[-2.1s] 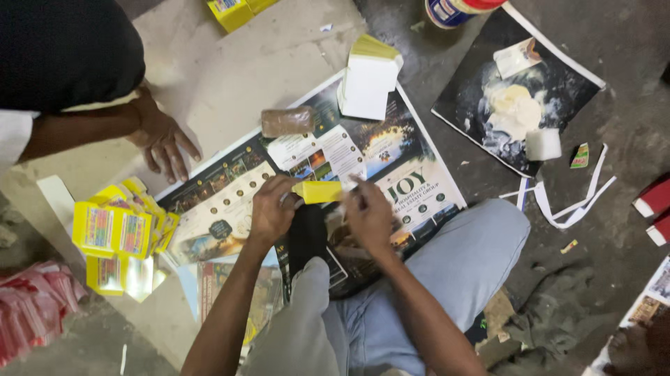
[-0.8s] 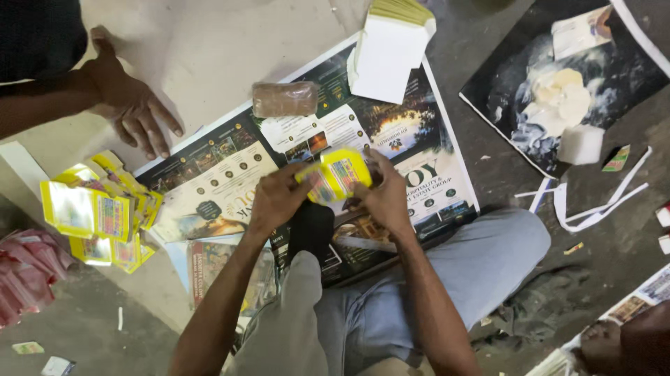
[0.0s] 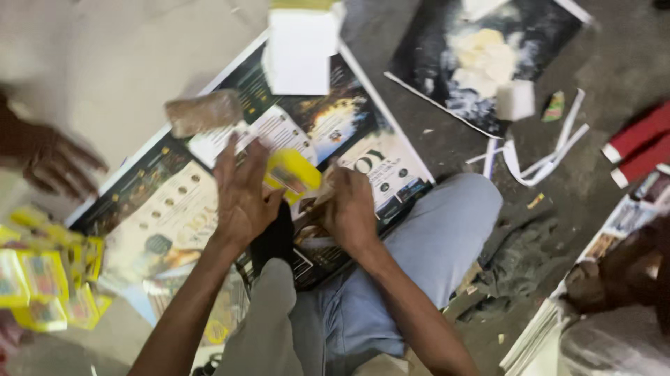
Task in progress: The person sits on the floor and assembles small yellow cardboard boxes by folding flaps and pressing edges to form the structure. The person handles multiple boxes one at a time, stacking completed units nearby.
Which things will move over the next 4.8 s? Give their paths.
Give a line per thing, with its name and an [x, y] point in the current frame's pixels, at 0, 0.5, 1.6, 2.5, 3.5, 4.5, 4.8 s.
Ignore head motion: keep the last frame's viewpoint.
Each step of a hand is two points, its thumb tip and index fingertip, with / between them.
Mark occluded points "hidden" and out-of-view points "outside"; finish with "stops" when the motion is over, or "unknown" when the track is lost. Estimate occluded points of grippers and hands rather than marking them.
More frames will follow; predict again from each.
yellow cardboard box blanks: [291, 173] [284, 172] [291, 172] [284, 168] [272, 157] stops
left hand: [280, 193]/[262, 148] [308, 187]/[296, 147] [281, 189]/[276, 167] [291, 181]/[272, 172] [293, 171]/[271, 155] [288, 167]/[263, 147] [288, 169]/[261, 153]
right hand: [338, 198]/[336, 161] [379, 185]/[382, 144] [309, 187]/[310, 177] [307, 182]/[308, 174] [302, 164]/[302, 153] [293, 153]/[292, 146] [292, 151]/[293, 147]

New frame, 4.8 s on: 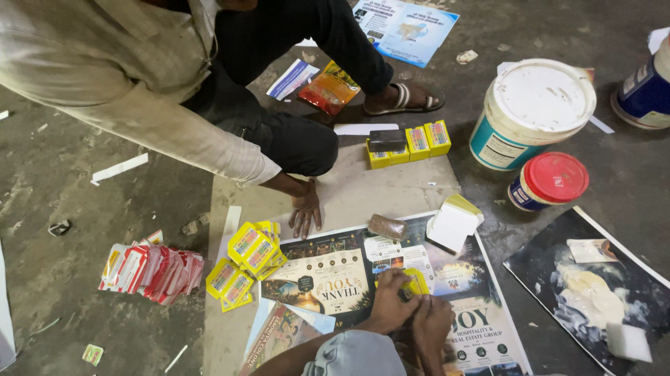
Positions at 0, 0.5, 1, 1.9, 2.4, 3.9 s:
left hand: [422, 293]/[411, 274] [421, 295]/[411, 273] [420, 303]/[413, 278] [417, 305]/[412, 284] [420, 305]/[413, 282] [415, 310]/[411, 285]
right hand: [425, 291]/[424, 293] [425, 294]/[426, 293] [421, 301]/[427, 295] [419, 311]/[428, 301] [427, 303]/[428, 300] [427, 303]/[427, 302]

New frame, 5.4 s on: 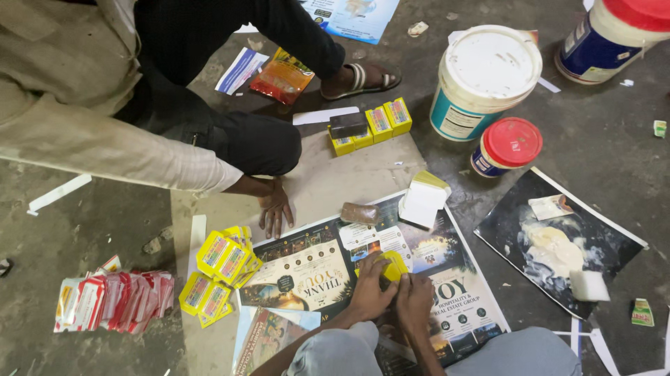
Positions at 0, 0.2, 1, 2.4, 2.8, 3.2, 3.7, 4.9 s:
yellow cardboard box blanks: [389, 265] [389, 267] [394, 274] [392, 279] stops

